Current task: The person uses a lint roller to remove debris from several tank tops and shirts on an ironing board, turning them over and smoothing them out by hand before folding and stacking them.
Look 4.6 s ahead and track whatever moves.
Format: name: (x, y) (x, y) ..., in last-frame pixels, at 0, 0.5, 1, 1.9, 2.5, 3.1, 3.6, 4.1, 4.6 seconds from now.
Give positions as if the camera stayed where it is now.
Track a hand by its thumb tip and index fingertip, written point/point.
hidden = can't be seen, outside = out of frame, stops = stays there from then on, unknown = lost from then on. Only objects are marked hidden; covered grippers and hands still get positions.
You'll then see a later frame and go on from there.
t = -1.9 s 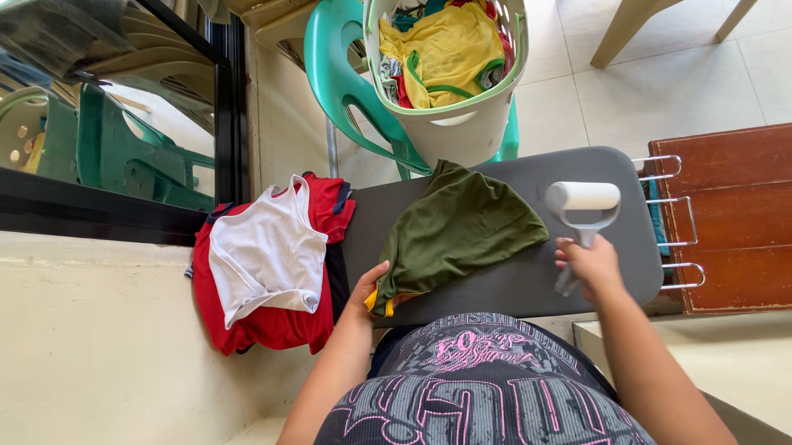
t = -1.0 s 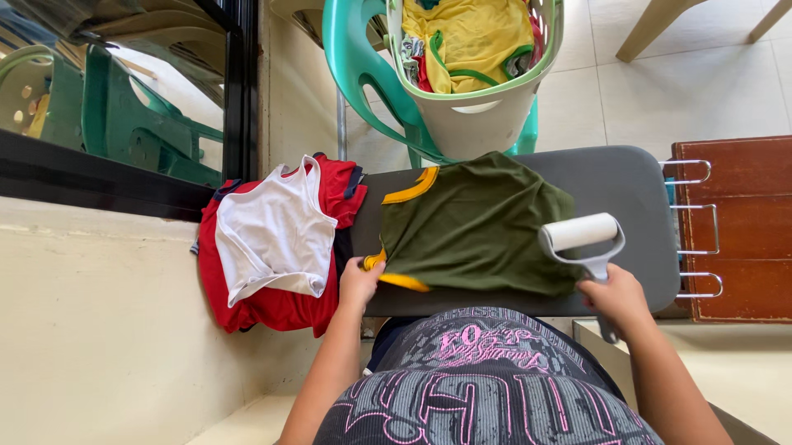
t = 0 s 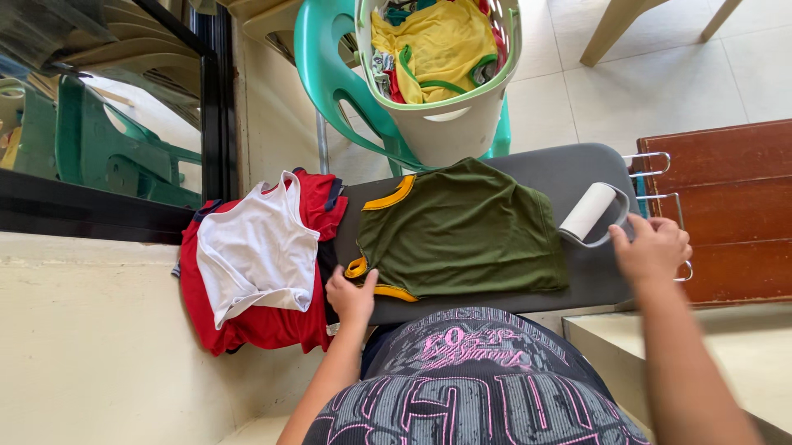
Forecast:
lint roller with gray handle: (606, 224) (588, 245) (588, 245) (583, 222) (597, 272) (570, 236) (472, 225) (413, 222) (505, 192)
olive green tank top with yellow trim: (458, 235) (448, 240) (438, 205) (441, 259) stops
left hand: (374, 272)/(339, 263) (348, 251)/(356, 244) (308, 203)/(324, 196) (399, 301)/(387, 261) (392, 326)/(379, 249) (391, 326)/(378, 248) (398, 304)/(385, 228) (394, 299)/(380, 222) (394, 297)/(379, 221)
right hand: (615, 229)/(633, 220) (533, 286)/(545, 277) (552, 186)/(545, 180) (587, 220)/(598, 239) (609, 272)/(620, 278) (585, 231)/(604, 232) (484, 221)/(495, 223) (428, 222)/(437, 223) (520, 193)/(537, 198)

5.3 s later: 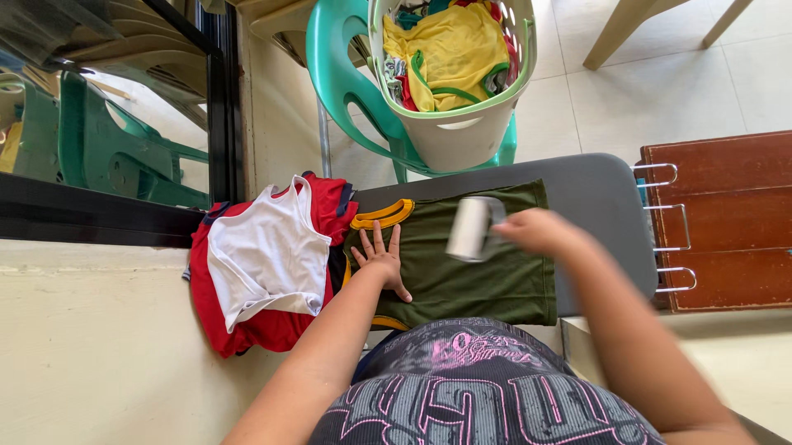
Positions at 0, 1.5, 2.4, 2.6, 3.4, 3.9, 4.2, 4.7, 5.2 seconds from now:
lint roller with gray handle: (483, 229) (480, 272) (571, 219) stops
olive green tank top with yellow trim: (452, 260) (452, 260) (416, 257) (398, 248) (201, 202) (281, 225) (277, 226) (286, 221) (286, 221)
white tank top: (267, 255) (267, 255) (267, 255) (267, 255) (267, 255) (267, 255) (302, 290) (293, 302) (300, 302)
left hand: (409, 302)/(393, 224) (407, 302)/(395, 224) (438, 256)/(429, 235) (424, 235)/(418, 224) (145, 225)/(162, 200) (255, 282)/(273, 274) (282, 296)/(273, 279) (251, 313)/(248, 310) (256, 301)/(252, 298)
right hand: (502, 231)/(517, 240) (490, 271)/(498, 274) (464, 261)/(467, 234) (433, 290)/(416, 259) (236, 296)/(218, 293) (313, 275)/(306, 267) (336, 273)/(324, 276) (330, 288)/(336, 281) (344, 283)/(341, 278)

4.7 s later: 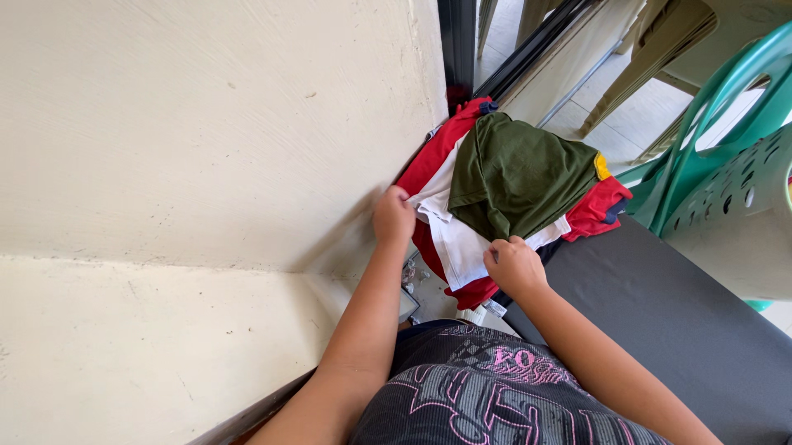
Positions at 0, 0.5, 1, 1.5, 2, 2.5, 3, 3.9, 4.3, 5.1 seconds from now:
olive green tank top with yellow trim: (520, 176) (520, 176) (524, 176) (479, 197) (483, 189) (526, 177) stops
yellow tank top with green trim: (788, 179) (788, 179) (788, 179) (788, 179) (788, 179) (788, 179) (788, 179) outside (744, 268) outside
white tank top: (458, 235) (459, 240) (465, 254) (548, 226) stops
left hand: (404, 200)/(405, 196) (427, 200)/(428, 194) (470, 223)/(475, 190) (388, 218)/(372, 200) (412, 208)/(391, 211) (477, 182)/(458, 168) (664, 212)/(673, 176) (719, 268)/(758, 225) (688, 293)/(714, 257) outside
right hand: (487, 255)/(493, 254) (496, 261)/(493, 254) (502, 260)/(497, 251) (446, 301)/(438, 299) (449, 286)/(436, 276) (528, 272)/(520, 266) (708, 243)/(708, 234) outside (745, 347)/(746, 338) outside

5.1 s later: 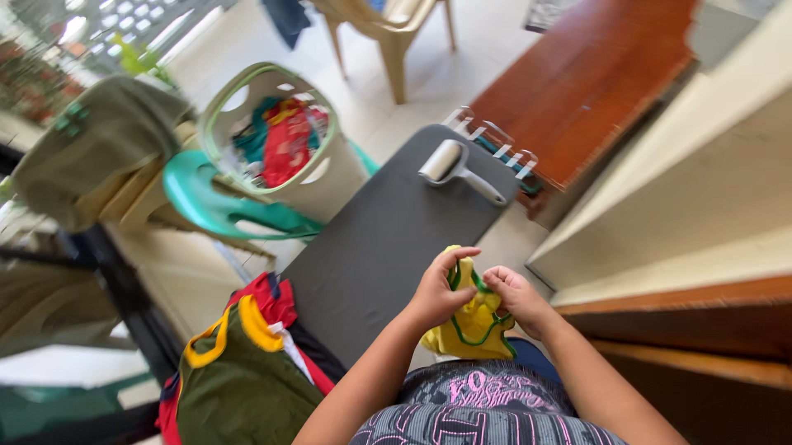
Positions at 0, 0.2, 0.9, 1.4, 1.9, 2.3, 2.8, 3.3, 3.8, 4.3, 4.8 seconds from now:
yellow tank top with green trim: (470, 315) (504, 309) (543, 334) (547, 353) (536, 335) (544, 346) (521, 346) (531, 405) (476, 436) (369, 368) (375, 320)
left hand: (475, 291)/(479, 253) (502, 290)/(508, 249) (487, 280)/(489, 251) (532, 315)/(526, 312) (476, 271)/(481, 262) (527, 335)/(517, 313) (471, 317)/(471, 314) (488, 406)/(473, 340) (429, 437)/(419, 393) (314, 341)/(306, 323) (394, 383)/(386, 367)
right hand: (487, 279)/(480, 284) (502, 313)/(506, 293) (561, 330)/(556, 317) (539, 314)/(544, 299) (547, 328)/(547, 319) (532, 328)/(534, 309) (544, 342)/(543, 329) (516, 340)/(515, 331) (491, 340)/(472, 310) (424, 257)/(411, 243) (462, 317)/(456, 316)

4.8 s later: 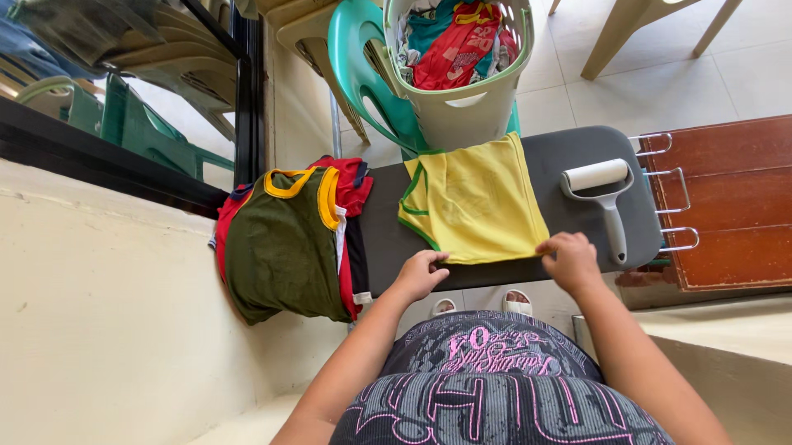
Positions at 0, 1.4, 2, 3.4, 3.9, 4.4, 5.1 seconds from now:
yellow tank top with green trim: (476, 204) (472, 204) (472, 201) (461, 205) stops
left hand: (446, 270)/(445, 253) (410, 206)/(416, 197) (404, 170)/(375, 179) (399, 237)/(387, 226) (393, 251)/(384, 232) (396, 255)/(390, 253) (396, 243)/(389, 252)
right hand: (545, 255)/(540, 251) (493, 147)/(506, 128) (525, 120)/(534, 110) (529, 230)/(550, 210) (531, 249)/(548, 245) (537, 255)/(554, 248) (538, 245)/(552, 255)

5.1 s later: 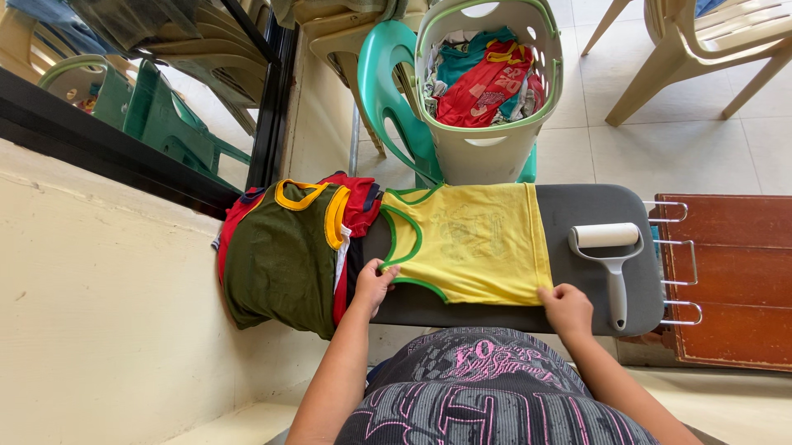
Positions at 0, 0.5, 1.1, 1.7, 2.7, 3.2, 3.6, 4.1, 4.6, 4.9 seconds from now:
lint roller with gray handle: (610, 256) (610, 256) (610, 256) (600, 247) (476, 293) (570, 276) (558, 299) (459, 278) (473, 261) (576, 252)
left hand: (399, 266)/(390, 274) (422, 297)/(423, 309) (464, 299)/(456, 303) (443, 290)/(417, 271) (451, 326)/(426, 259) (442, 313)/(422, 264) (430, 317)/(428, 248) (429, 313)/(429, 242) stops
right hand: (540, 289)/(553, 300) (542, 302)/(555, 302) (537, 303)/(542, 305) (617, 248)/(620, 262) (486, 290)/(495, 293) (578, 268)/(600, 275) (564, 299)/(583, 302) (470, 278)/(484, 282) (480, 254)/(491, 257) (580, 247)/(604, 247)

